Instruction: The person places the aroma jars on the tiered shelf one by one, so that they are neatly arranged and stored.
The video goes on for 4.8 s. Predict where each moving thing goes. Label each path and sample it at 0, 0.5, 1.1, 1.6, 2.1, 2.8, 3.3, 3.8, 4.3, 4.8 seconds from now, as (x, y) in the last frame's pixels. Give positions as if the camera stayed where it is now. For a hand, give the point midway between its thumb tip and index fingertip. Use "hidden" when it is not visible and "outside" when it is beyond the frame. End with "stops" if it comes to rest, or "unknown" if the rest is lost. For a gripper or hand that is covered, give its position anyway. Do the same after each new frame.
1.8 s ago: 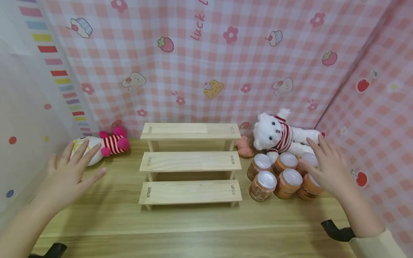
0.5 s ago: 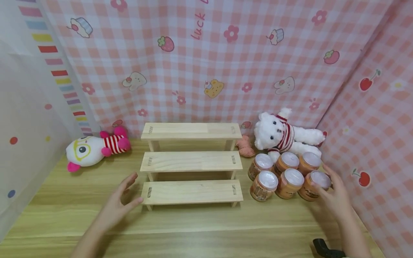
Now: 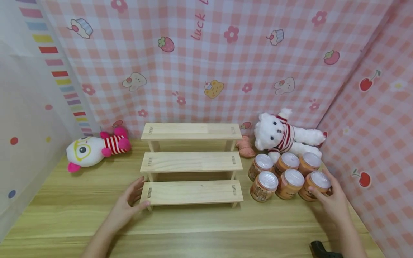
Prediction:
orange aroma jar with clear lid: (314, 186) (314, 186) (317, 186) (323, 176) (320, 164) (290, 147) (264, 138) (232, 132) (202, 125) (180, 120)
right hand: (311, 175) (312, 176) (315, 177) (319, 167) (316, 154) (287, 137) (261, 129) (229, 124) (199, 117) (175, 111)

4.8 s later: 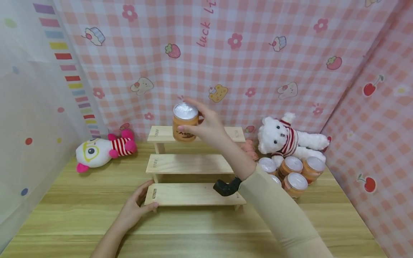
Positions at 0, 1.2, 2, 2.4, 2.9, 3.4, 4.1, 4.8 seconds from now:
right hand: (180, 113) (173, 112) (190, 119) (205, 134) (228, 149) (255, 162) (285, 175) (291, 180)

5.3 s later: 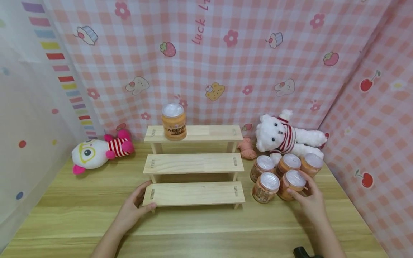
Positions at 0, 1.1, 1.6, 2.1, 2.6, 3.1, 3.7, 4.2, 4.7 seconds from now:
orange aroma jar with clear lid: (292, 186) (300, 179) (297, 167) (276, 151) (254, 140) (236, 133) (220, 128) (212, 123) (209, 123)
right hand: (288, 177) (298, 172) (294, 159) (276, 144) (253, 134) (236, 127) (219, 122) (212, 116) (208, 115)

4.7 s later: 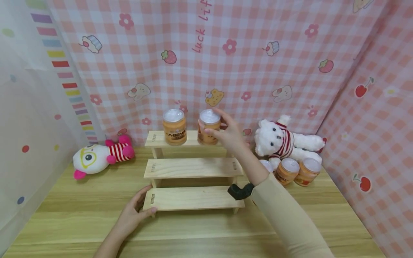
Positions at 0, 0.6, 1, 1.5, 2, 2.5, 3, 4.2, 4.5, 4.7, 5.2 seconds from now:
right hand: (207, 119) (206, 118) (212, 120) (230, 134) (248, 152) (261, 167) (267, 178) (266, 185) (267, 186) (269, 184) (270, 180)

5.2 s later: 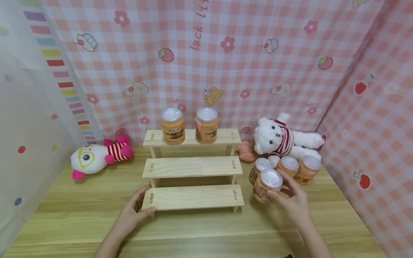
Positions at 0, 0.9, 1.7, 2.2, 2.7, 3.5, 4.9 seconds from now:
peach aroma jar with picture label: (267, 186) (245, 170) (209, 158) (190, 157) (180, 157) (174, 158) (175, 158)
right hand: (269, 179) (247, 164) (212, 150) (194, 148) (182, 149) (176, 149) (218, 167)

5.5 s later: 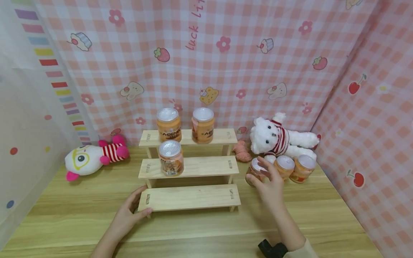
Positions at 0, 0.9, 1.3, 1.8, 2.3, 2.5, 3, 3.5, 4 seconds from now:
peach aroma jar with picture label: (257, 171) (257, 171) (257, 172) (257, 173) (257, 172) (259, 171) (260, 168) (258, 163) (245, 160)
right hand: (249, 165) (258, 165) (257, 165) (256, 165) (256, 165) (257, 163) (259, 160) (258, 155) (245, 152)

